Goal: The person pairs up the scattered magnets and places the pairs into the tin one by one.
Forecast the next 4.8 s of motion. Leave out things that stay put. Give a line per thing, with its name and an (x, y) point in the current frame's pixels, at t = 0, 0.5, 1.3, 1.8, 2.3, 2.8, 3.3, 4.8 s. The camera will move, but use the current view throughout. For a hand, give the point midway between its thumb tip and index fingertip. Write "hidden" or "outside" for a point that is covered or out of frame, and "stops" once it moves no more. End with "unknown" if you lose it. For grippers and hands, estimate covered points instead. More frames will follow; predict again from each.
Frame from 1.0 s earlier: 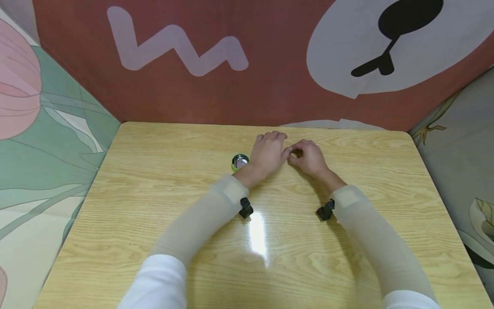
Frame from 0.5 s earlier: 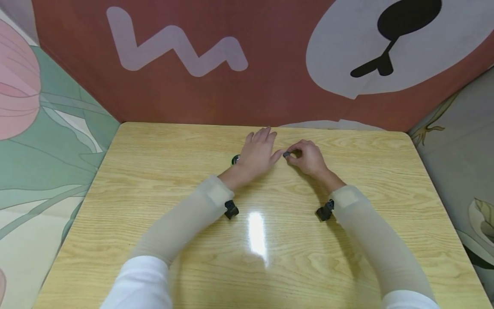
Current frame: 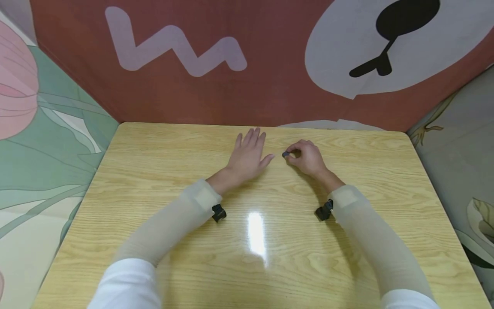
small dark blue magnet pair: (286, 154) (286, 154) (285, 154) (286, 154) (285, 155) (283, 155) (281, 153) (255, 153)
left hand: (271, 144) (257, 147) unknown
right hand: (289, 155) (289, 155) (288, 155) (288, 155) (288, 156) (286, 156) (284, 154) (257, 155)

